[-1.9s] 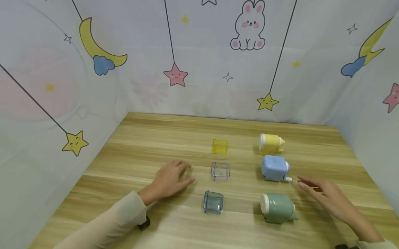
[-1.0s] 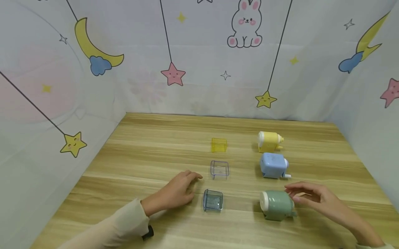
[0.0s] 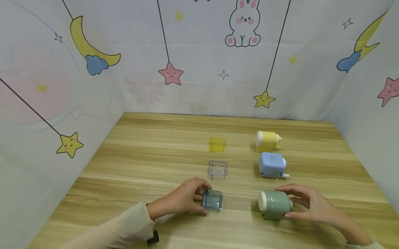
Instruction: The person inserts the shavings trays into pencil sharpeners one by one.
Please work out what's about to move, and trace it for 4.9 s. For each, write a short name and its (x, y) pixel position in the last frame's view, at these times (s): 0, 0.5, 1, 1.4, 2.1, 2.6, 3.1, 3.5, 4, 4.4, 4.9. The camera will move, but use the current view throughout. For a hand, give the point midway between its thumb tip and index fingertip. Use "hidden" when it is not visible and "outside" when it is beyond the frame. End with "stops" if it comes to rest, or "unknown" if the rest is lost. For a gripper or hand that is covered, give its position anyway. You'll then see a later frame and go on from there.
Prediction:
dark teal transparent shavings tray: (213, 200) (218, 199) (227, 200) (232, 200) (243, 201) (248, 201) (250, 201) (252, 201) stops
left hand: (206, 199) (210, 199) (220, 200) (225, 200) (235, 201) (240, 201) (242, 201) (243, 201) (244, 201) (245, 203) (246, 204)

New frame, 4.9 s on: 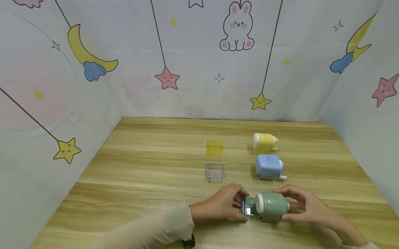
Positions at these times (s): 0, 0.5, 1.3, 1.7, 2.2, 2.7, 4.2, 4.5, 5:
left hand: (244, 206) (246, 207) (248, 208) (250, 208) (252, 208) (254, 209) (256, 210) (251, 207) (235, 203)
right hand: (274, 202) (273, 202) (274, 203) (274, 204) (274, 203) (273, 203) (273, 202) (274, 201) (282, 193)

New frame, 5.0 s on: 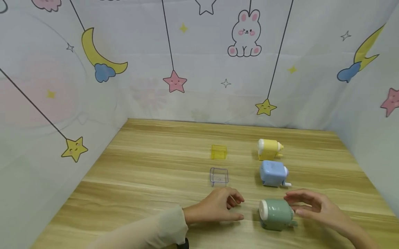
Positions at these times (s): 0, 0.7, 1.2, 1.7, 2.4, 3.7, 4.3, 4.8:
clear transparent shavings tray: (219, 176) (219, 176) (219, 176) (219, 176) (219, 176) (222, 176) (224, 176) (227, 175)
left hand: (239, 208) (222, 200) (210, 192) (208, 183) (211, 176) (214, 175) (217, 175) (219, 174)
right hand: (287, 199) (294, 191) (292, 186) (288, 180) (279, 173) (274, 169) stops

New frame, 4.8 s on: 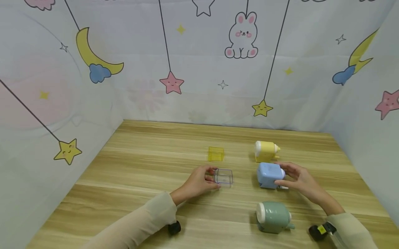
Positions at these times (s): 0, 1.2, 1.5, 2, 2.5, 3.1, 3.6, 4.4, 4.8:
clear transparent shavings tray: (224, 177) (231, 179) (233, 180) (236, 180) (240, 181) (243, 181) (246, 182) (249, 181) (250, 180)
left hand: (216, 176) (222, 179) (224, 180) (227, 179) (231, 180) (233, 181) (237, 181) (240, 180) (241, 180)

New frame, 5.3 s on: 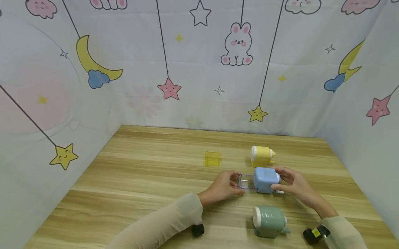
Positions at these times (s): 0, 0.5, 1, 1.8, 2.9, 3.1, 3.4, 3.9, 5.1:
left hand: (239, 182) (239, 181) (241, 181) (245, 181) (246, 181) (246, 181) (247, 181) (248, 181) (252, 182)

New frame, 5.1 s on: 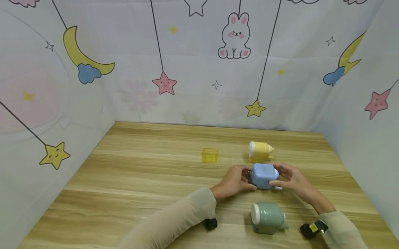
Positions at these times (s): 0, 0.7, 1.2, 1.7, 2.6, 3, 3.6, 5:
left hand: (250, 179) (252, 178) (252, 178) (251, 178) (240, 178) (227, 175) (208, 170) (201, 155)
right hand: (265, 172) (265, 172) (265, 172) (265, 171) (274, 167) (276, 171) (279, 171) (270, 151)

